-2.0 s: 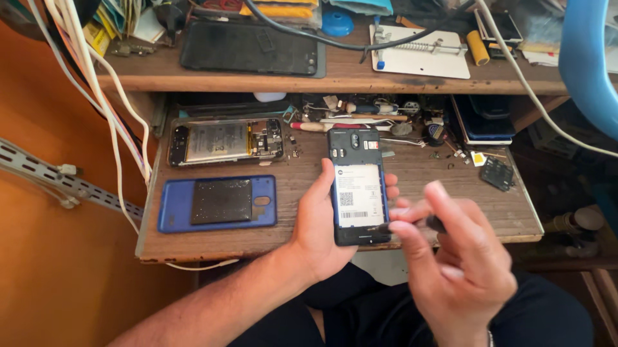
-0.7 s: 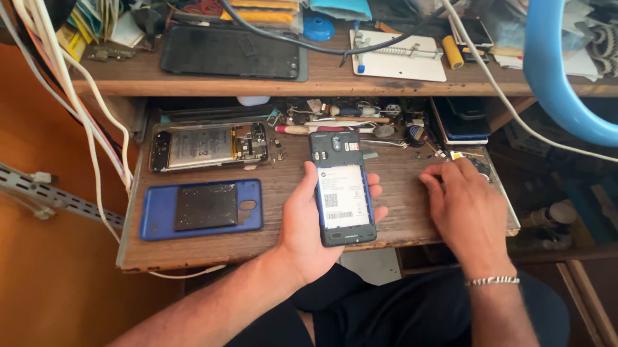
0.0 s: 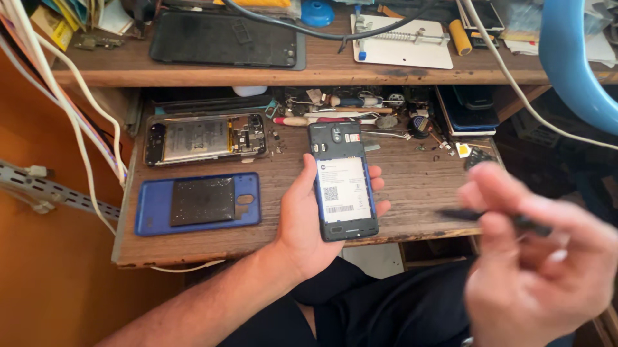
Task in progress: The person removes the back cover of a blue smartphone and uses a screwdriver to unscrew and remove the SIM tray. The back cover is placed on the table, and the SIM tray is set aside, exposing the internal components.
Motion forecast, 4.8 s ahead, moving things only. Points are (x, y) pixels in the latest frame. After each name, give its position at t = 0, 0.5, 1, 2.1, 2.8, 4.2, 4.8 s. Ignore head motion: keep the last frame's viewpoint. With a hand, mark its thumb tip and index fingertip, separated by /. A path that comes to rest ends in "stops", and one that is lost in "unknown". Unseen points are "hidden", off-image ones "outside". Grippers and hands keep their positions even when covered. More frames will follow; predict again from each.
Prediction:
black precision screwdriver: (494, 219) (414, 241) (396, 241) (388, 238) (387, 240) (400, 226) (395, 229)
right hand: (490, 208)/(521, 201) (419, 234)/(459, 202) (396, 241)/(418, 207) (377, 243)/(399, 203) (374, 234)/(390, 200) (410, 230)/(432, 191) (358, 241)/(359, 233)

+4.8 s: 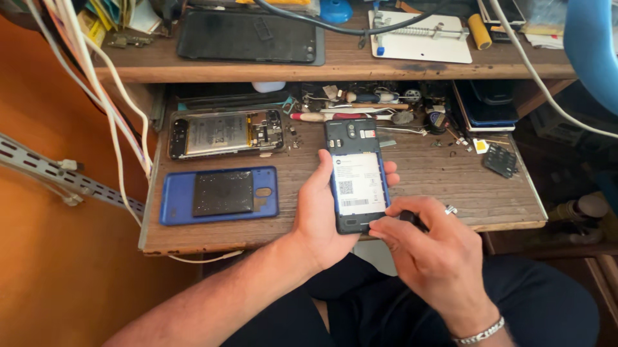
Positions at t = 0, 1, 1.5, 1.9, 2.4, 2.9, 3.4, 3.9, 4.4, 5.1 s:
black precision screwdriver: (413, 221) (491, 207) (414, 228) (388, 234) (393, 228) (397, 222) (395, 226) (398, 224) (411, 219) (400, 222)
right hand: (377, 233)/(378, 225) (487, 207)/(516, 187) (420, 224)/(451, 181) (391, 231)/(403, 205) (388, 231)/(393, 202) (395, 233)/(410, 186) (399, 232)/(422, 192) (400, 230)/(419, 186) (421, 223)/(443, 187) (366, 235)/(364, 226)

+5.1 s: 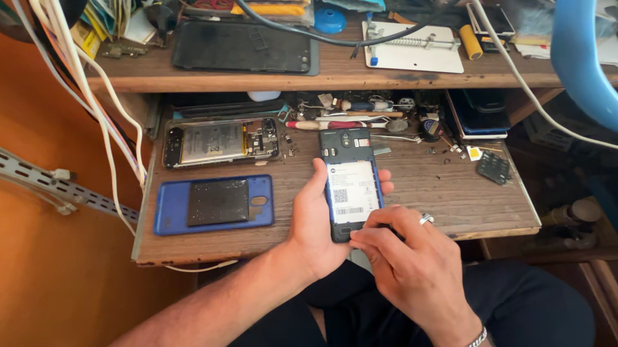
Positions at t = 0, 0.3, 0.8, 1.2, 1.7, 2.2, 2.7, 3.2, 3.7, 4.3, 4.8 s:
blue smartphone without back cover: (351, 185) (350, 184) (343, 181) (336, 178) (335, 176) (336, 174) (334, 174) (335, 173) (334, 173) (331, 174) (330, 176)
black precision screwdriver: (394, 232) (416, 224) (445, 212) (464, 205) (476, 200) stops
small metal pry blade: (381, 151) (381, 151) (381, 151) (381, 151) (381, 151) (381, 151) (371, 148) (371, 158) (384, 159) (400, 220) (400, 223)
left hand: (313, 158)/(368, 160) (314, 156)/(370, 159) (303, 153)/(355, 150) (296, 153)/(347, 147) (296, 153)/(346, 146) (297, 150)/(350, 147) (324, 155)/(358, 158) (352, 183)/(360, 160) (357, 189)/(363, 163) (353, 193)/(361, 173) (354, 195)/(362, 173)
right hand: (361, 243)/(359, 235) (379, 222)/(388, 219) (456, 170)/(464, 170) (447, 203)/(445, 197) (406, 159)/(399, 143) (387, 160)/(388, 148) (383, 151)/(389, 147) (382, 166)/(383, 153) (392, 168)/(396, 152) (402, 229)/(411, 210) (402, 232)/(412, 211)

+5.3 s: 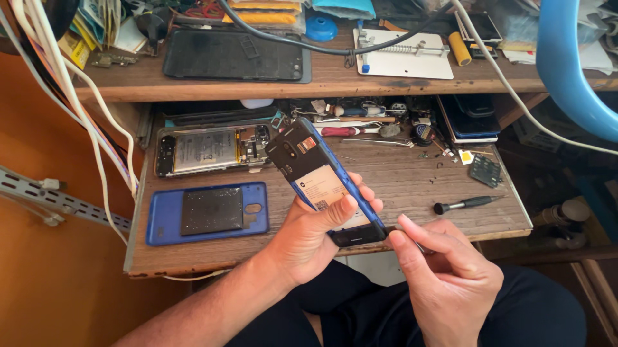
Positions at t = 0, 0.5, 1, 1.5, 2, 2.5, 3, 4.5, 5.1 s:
blue smartphone without back cover: (325, 182) (326, 182) (326, 184) (327, 183) (327, 184) (328, 187) (334, 188) (338, 193) (379, 191)
left hand: (350, 202)/(357, 181) (350, 201)/(357, 180) (352, 205)/(359, 186) (353, 205)/(361, 183) (352, 206)/(359, 186) (357, 209)/(364, 189) (360, 209)/(367, 190) (345, 191)/(362, 173) (378, 223)/(354, 156)
right hand: (395, 239)/(407, 216) (396, 238)/(406, 217) (396, 240)/(401, 218) (400, 244)/(409, 222) (397, 243)/(407, 221) (394, 244)/(398, 225) (399, 242)/(394, 228) (356, 259)/(357, 240) (402, 210)/(410, 184)

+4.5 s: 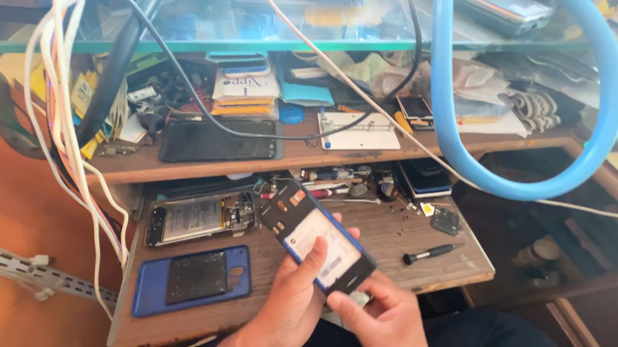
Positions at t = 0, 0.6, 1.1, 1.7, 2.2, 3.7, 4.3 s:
blue smartphone without back cover: (316, 240) (341, 238) (327, 258) (322, 253) stops
left hand: (318, 239)/(335, 219) (344, 266)/(317, 211) (330, 265)/(312, 244) (322, 262)/(305, 241) (320, 261)/(302, 237) stops
right hand: (341, 301)/(340, 283) (363, 253)/(366, 230) (380, 251)/(379, 235) (377, 256)/(382, 239) (370, 251)/(377, 235) (365, 253)/(376, 247) (364, 253)/(375, 246)

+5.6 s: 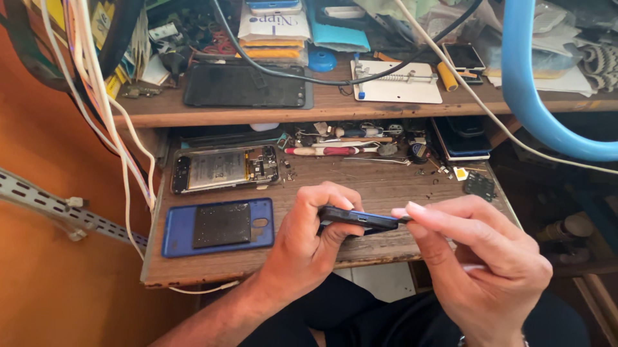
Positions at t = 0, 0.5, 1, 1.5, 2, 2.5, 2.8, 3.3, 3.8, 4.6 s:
blue smartphone without back cover: (359, 219) (358, 218) (355, 216) (356, 221) (350, 218) (343, 216) (352, 218) (362, 219) (352, 213) (344, 190)
small metal pry blade: (404, 220) (392, 214) hidden hidden hidden hidden hidden hidden (407, 204) (401, 187)
left hand: (363, 228)/(342, 204) (362, 227)/(341, 201) (361, 226)/(341, 200) (362, 226)/(346, 205) (356, 220)/(343, 202) (361, 223)/(338, 197) (357, 216)/(346, 204) (346, 220)/(357, 205) (344, 210)/(346, 197) (345, 196)/(328, 163)
right hand: (416, 222)/(420, 203) (405, 219)/(404, 198) (408, 222)/(396, 205) (388, 221)/(376, 202) (390, 227)/(368, 210) (411, 238)/(366, 214) (387, 220)/(370, 200) (383, 212)/(377, 194) (399, 210)/(403, 189) (372, 198)/(385, 180)

